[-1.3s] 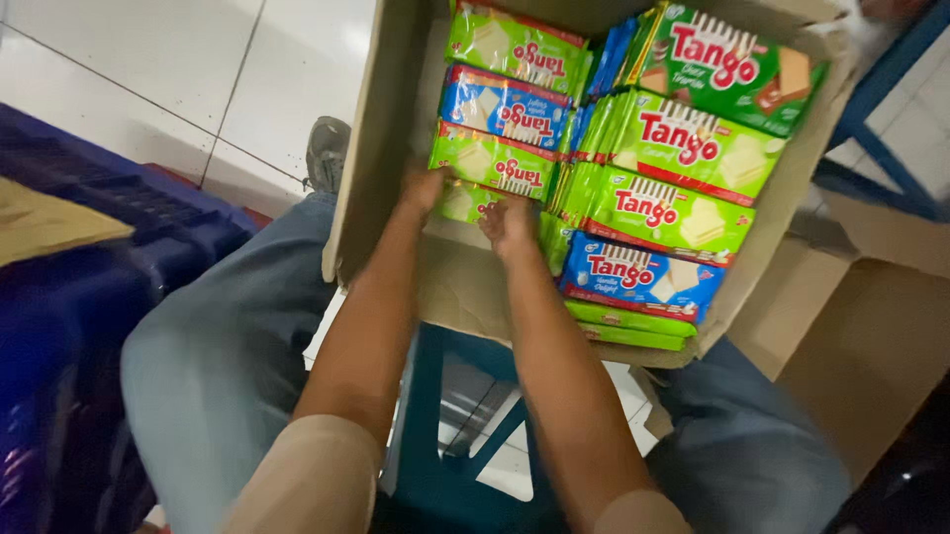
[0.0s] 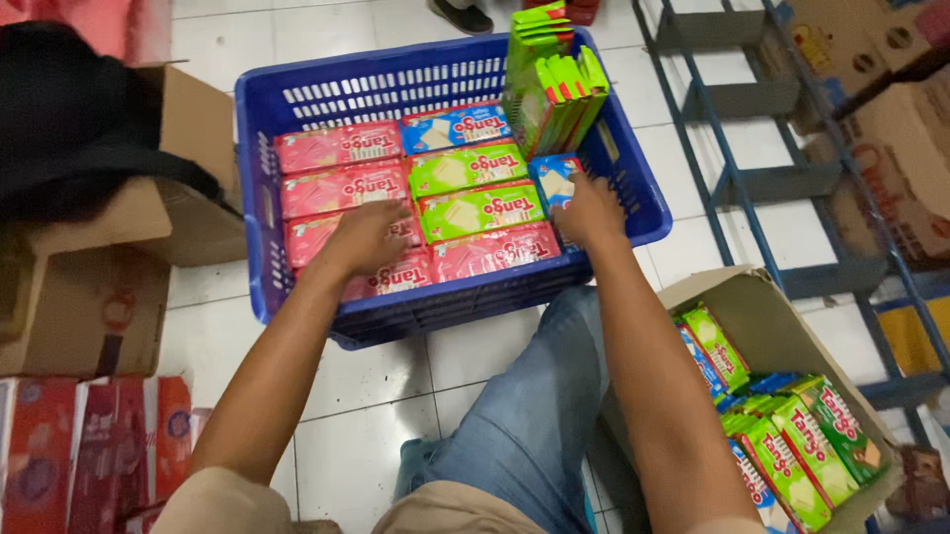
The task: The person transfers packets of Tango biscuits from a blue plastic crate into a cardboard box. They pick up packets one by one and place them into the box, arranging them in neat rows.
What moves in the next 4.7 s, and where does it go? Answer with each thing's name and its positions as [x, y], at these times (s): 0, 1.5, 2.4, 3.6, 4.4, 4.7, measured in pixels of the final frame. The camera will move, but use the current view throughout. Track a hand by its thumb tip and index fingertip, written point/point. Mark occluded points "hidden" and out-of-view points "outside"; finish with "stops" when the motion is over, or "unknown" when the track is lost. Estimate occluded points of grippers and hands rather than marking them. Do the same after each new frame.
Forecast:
stack of blue Tango packets: [560, 184] [828, 290] [646, 400] [652, 395] stops
left hand: [406, 248]/[413, 223] [746, 330]/[752, 316] [609, 396]/[602, 385] [655, 386]/[645, 382] outside [732, 501]/[787, 530]
right hand: [555, 219]/[569, 188] [826, 347]/[895, 297] [635, 416]/[647, 391] [630, 450]/[625, 440] [662, 425]/[671, 403] [665, 413]/[669, 396]

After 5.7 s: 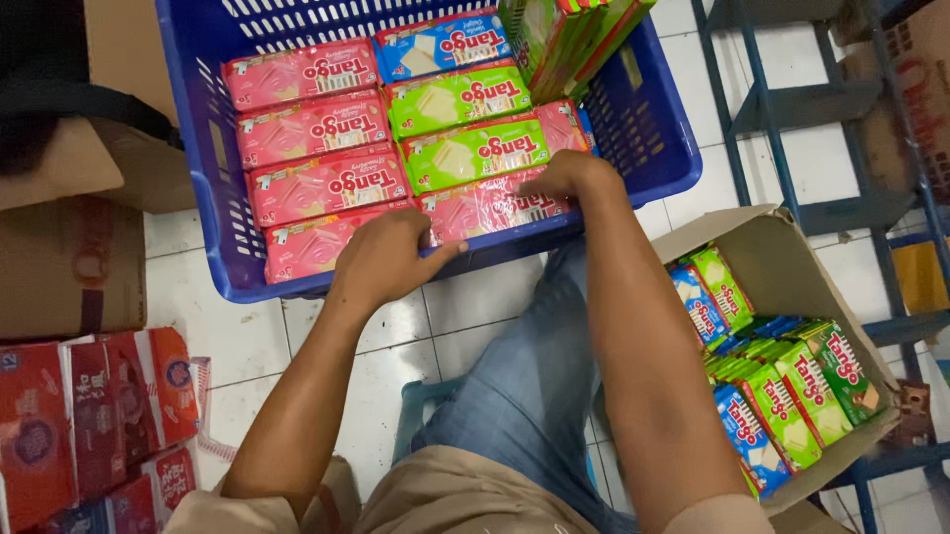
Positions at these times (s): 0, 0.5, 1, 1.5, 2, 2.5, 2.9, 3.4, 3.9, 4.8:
stack of green Tango packets: [475, 153] [475, 153] [471, 155] [479, 141] [719, 148] [814, 321] [746, 318] [753, 293] stops
left hand: [460, 255]/[421, 261] [463, 256]/[422, 260] [463, 258]/[426, 262] [467, 259]/[431, 263] [544, 257]/[522, 264] [787, 284]/[752, 265] [733, 296]/[711, 281] [733, 277]/[722, 265] [738, 287]/[733, 263] [722, 304]/[753, 280]
right hand: [514, 203]/[553, 201] [515, 204]/[550, 193] [503, 148]/[546, 147] [518, 133]/[539, 130] [807, 169]/[808, 162] [854, 364]/[840, 369] [783, 369]/[781, 374] [775, 371]/[767, 366] [745, 374]/[747, 366] [761, 338]/[773, 323]

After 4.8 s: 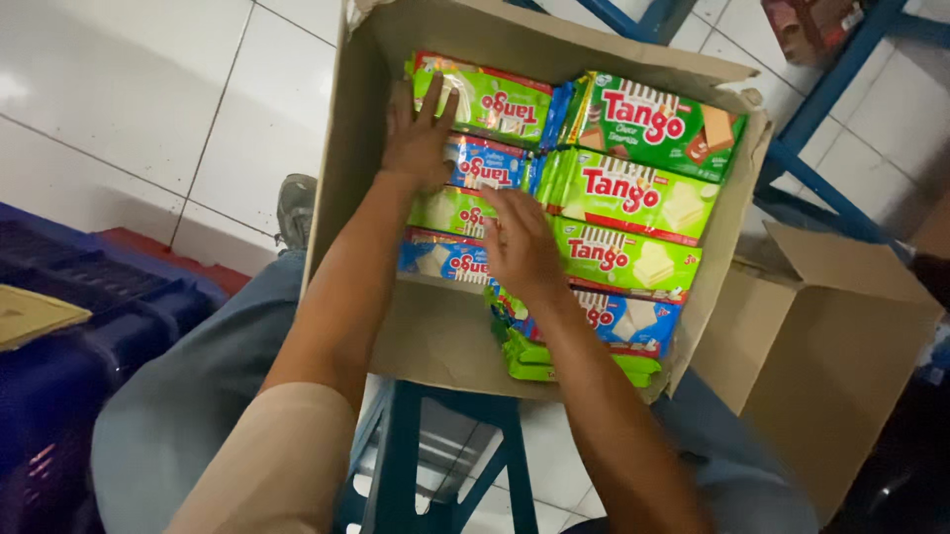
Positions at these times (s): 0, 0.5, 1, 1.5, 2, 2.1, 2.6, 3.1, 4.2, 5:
stack of green Tango packets: outside outside outside outside outside outside outside outside [382, 287] [508, 81]
left hand: [450, 165]/[455, 92] [433, 171]/[419, 87] [401, 233]/[413, 206] outside outside outside outside outside [420, 372]/[342, 260] [491, 103]/[522, 43]
right hand: [492, 221]/[488, 188] [477, 163]/[496, 135] [364, 268]/[363, 234] outside outside outside outside outside [509, 351]/[616, 272] [572, 173]/[570, 133]

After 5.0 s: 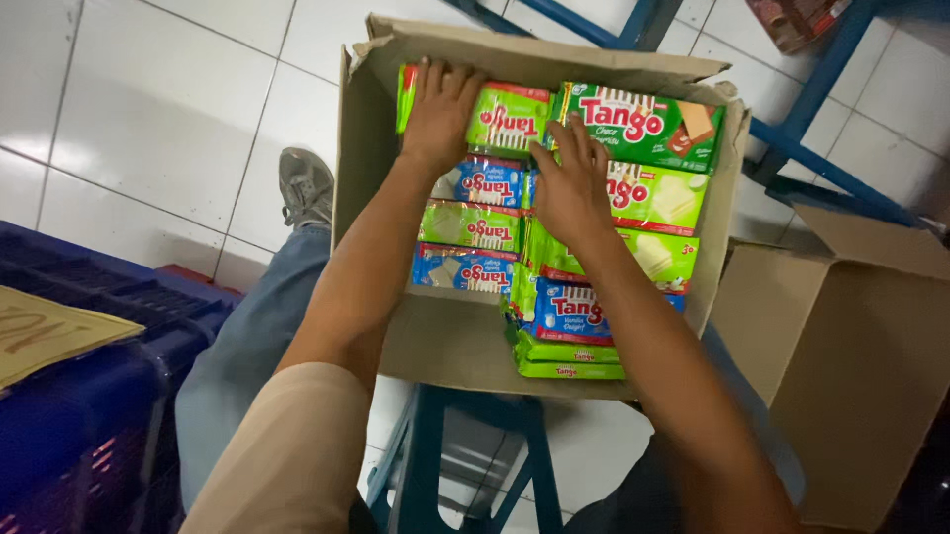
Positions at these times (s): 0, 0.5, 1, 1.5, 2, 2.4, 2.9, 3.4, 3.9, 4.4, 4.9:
stack of blue Tango packets: outside outside outside outside outside outside outside outside outside [162, 364] [451, 197]
left hand: [468, 134]/[484, 80] [464, 149]/[404, 95] [439, 158]/[403, 114] [370, 223]/[379, 220] outside outside outside outside outside [200, 426]/[36, 348] [421, 242]/[438, 177]
right hand: [542, 186]/[534, 150] [499, 201]/[489, 166] [469, 198]/[504, 153] [411, 305]/[407, 270] outside outside outside outside outside [378, 440]/[325, 441] [490, 260]/[491, 213]

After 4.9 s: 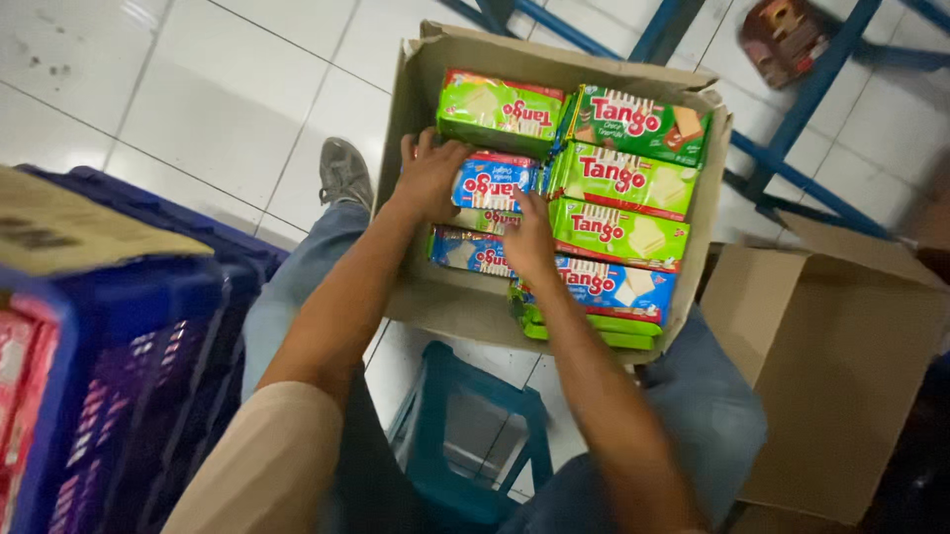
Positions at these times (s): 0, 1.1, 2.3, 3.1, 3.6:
left hand: [452, 218]/[472, 161] [467, 182]/[445, 166] [495, 287]/[505, 285] outside outside
right hand: [511, 237]/[515, 196] [477, 236]/[517, 205] [440, 264]/[434, 244] outside outside

